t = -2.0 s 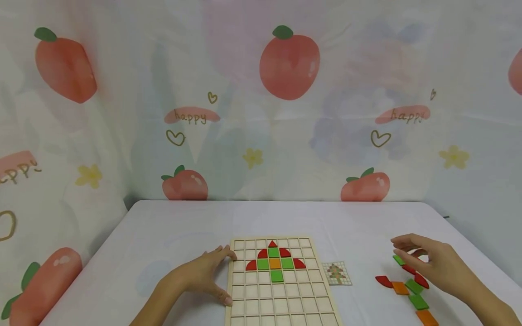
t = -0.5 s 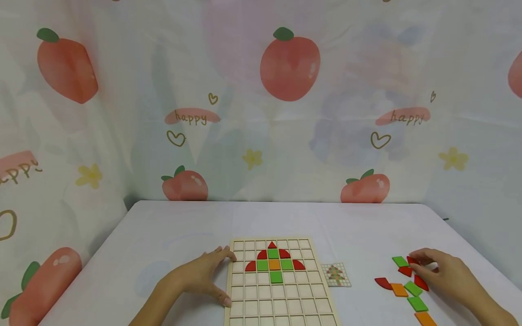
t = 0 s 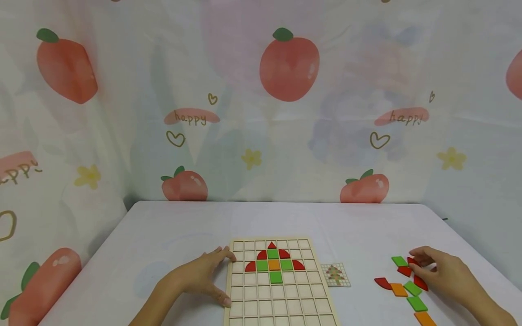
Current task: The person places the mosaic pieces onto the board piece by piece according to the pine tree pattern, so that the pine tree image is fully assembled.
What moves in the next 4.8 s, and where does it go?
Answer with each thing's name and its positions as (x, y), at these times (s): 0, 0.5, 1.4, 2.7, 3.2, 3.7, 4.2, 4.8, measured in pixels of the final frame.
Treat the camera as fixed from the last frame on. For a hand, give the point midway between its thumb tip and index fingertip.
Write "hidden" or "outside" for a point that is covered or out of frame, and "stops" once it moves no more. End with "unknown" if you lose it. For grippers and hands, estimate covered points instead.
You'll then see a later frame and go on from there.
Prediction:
red quarter-circle tile: (412, 261) (397, 252) (347, 257) (298, 276) (288, 278) stops
right hand: (416, 259) (401, 254) (353, 258) (304, 278) (298, 279) (295, 279) (297, 279) (330, 275)

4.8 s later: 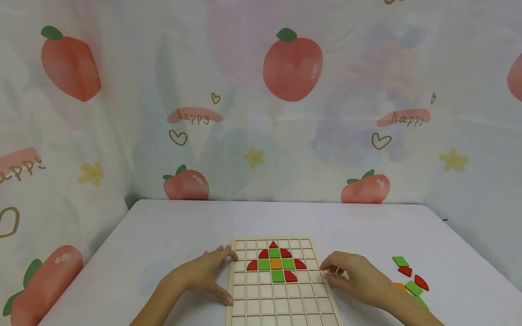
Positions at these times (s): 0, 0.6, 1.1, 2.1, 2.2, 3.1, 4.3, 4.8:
red quarter-circle tile: (405, 272) (405, 272) (405, 272) (403, 271) (401, 269) (353, 260) (292, 269) (271, 278)
right hand: (332, 274) (373, 271) (399, 273) (408, 271) (407, 270) (361, 263) (303, 272) (282, 279)

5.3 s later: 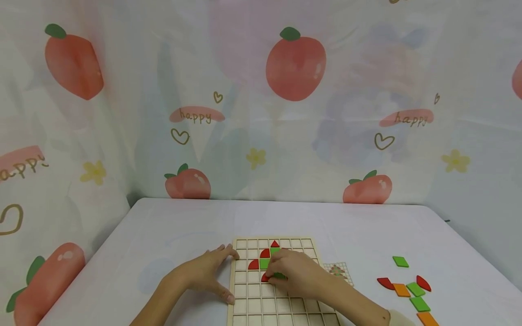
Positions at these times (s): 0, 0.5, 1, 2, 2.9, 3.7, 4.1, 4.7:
orange square tile: (402, 290) (402, 290) (402, 290) (402, 290) (402, 290) (401, 289) (399, 288) (392, 282)
right hand: (277, 281) (277, 281) (292, 274) (349, 259) (389, 266) (407, 288) (404, 288) (396, 280)

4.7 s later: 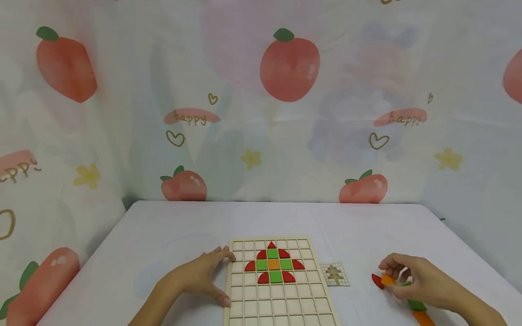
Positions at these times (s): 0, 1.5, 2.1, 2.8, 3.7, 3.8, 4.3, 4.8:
orange square tile: (387, 281) (311, 280) (286, 288) (276, 292) stops
right hand: (391, 279) (316, 280) (293, 288) (285, 293) (324, 267) (329, 267) (356, 265) (379, 257)

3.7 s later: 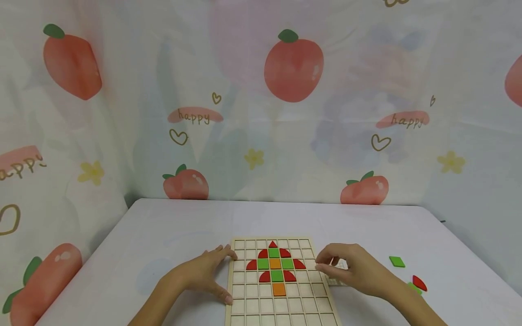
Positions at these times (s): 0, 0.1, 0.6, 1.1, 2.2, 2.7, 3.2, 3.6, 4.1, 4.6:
green square tile: (396, 262) (396, 262) (396, 262) (396, 262) (396, 262) (398, 263) (398, 263) (384, 255) (365, 260) (344, 271)
right hand: (326, 267) (331, 267) (357, 266) (380, 258) (407, 261) (405, 265) (404, 262) (392, 256) (373, 261) (354, 273)

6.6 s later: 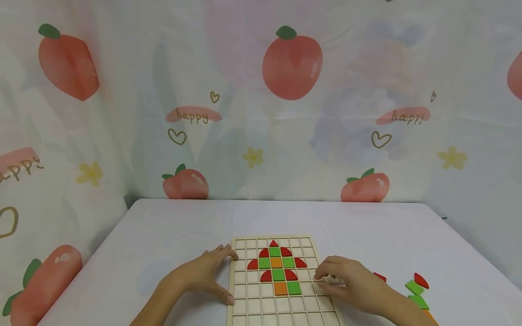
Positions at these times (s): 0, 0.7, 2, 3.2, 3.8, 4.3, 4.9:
green square tile: (414, 287) (414, 287) (414, 287) (390, 281) (360, 277) (334, 279) (309, 282)
right hand: (325, 282) (376, 269) (419, 283) (396, 281) (370, 277) (343, 279) (317, 282)

